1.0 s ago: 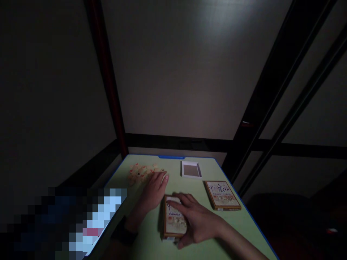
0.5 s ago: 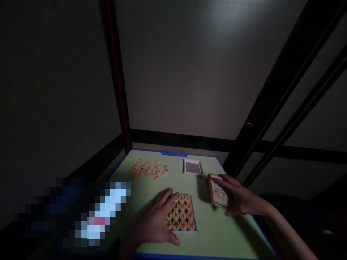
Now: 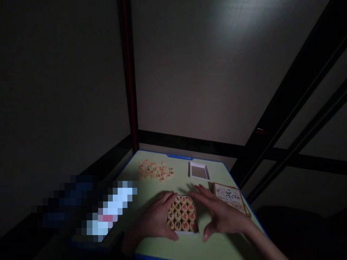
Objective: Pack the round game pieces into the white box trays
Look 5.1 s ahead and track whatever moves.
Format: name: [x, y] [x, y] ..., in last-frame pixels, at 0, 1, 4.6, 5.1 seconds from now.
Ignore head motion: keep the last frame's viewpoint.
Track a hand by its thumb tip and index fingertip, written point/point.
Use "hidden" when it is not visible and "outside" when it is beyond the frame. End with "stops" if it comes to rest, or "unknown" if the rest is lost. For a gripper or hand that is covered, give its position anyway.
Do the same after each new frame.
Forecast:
white box tray: [182, 214] [177, 215] [148, 166] [163, 161]
pile of round wooden game pieces: [155, 171] [150, 168] [156, 154] [156, 154]
left hand: [174, 244]/[177, 195] [171, 167]/[173, 163] [148, 159]/[150, 153] [163, 160]/[158, 155]
right hand: [204, 240]/[191, 193] [177, 231]/[170, 204] [150, 157]/[144, 153] [164, 155]/[157, 156]

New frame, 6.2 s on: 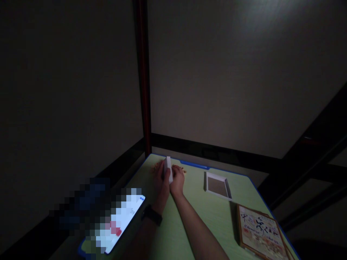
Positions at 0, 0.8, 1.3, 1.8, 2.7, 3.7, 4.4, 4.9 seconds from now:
printed chess box lid: [260, 232] [260, 232] [260, 232] [260, 232] [260, 232] [262, 211] [272, 228] [266, 224]
white box tray: [169, 170] [152, 169] [151, 165] [173, 175] [213, 201] [219, 198] stops
printed chess box lid: hidden hidden hidden [288, 253] [288, 253] [255, 200] [255, 202] [250, 199]
pile of round wooden game pieces: [176, 170] [171, 174] [172, 173] [166, 174] stops
left hand: [166, 169]/[165, 161] [151, 165]/[147, 160] [144, 163]/[145, 156] [164, 167]/[170, 162] [194, 198]/[200, 189] [208, 211]/[218, 207] [209, 217]/[210, 215] unknown
right hand: [172, 171]/[168, 168] [161, 196]/[157, 183] [155, 187]/[154, 180] [188, 188]/[186, 182] [224, 214]/[221, 219] [253, 214]/[253, 198] [235, 208]/[228, 195] [164, 158]/[161, 157]

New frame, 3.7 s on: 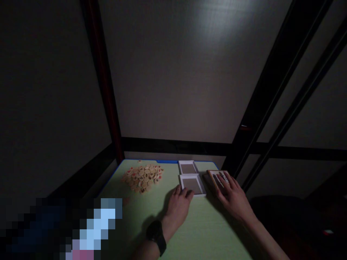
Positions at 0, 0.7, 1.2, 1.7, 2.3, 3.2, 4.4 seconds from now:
printed chess box lid: [223, 186] [229, 195] [226, 195] stops
left hand: [185, 198]/[193, 193] [185, 203]/[186, 202] unknown
right hand: [217, 189]/[216, 177] [203, 189]/[198, 180] [139, 162]/[136, 161] [143, 163]/[139, 164] [157, 183]/[154, 180] [150, 194]/[147, 189] [156, 186]/[153, 190]

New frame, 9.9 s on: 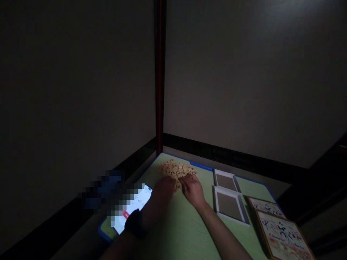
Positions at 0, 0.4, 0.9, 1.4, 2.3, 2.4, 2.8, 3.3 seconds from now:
left hand: [171, 186]/[175, 184] [168, 180]/[170, 178] [166, 178]/[170, 178] [167, 177]/[170, 180] [168, 195]/[169, 196] [168, 194]/[169, 195] [166, 193]/[171, 194] [170, 203]/[174, 202]
right hand: [182, 181]/[178, 181] [183, 184]/[178, 182] [183, 184]/[178, 183] [183, 184]/[179, 184] [181, 188]/[177, 186] [180, 188]/[177, 186] [181, 182]/[178, 181] [176, 176]/[174, 177]

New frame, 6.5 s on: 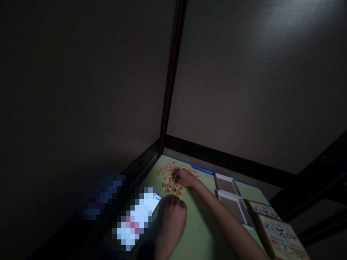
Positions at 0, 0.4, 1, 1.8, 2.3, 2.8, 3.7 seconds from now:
left hand: [179, 208]/[181, 207] [178, 208]/[179, 207] [179, 209]/[181, 206] [179, 208]/[181, 207] [165, 172]/[168, 174] [166, 174]/[169, 177] [168, 175]/[168, 178]
right hand: [177, 181]/[174, 182] [167, 178]/[167, 177] [169, 179]/[166, 179] [173, 179]/[169, 184] [196, 204]/[188, 201] [202, 211]/[192, 205] [200, 211]/[191, 207]

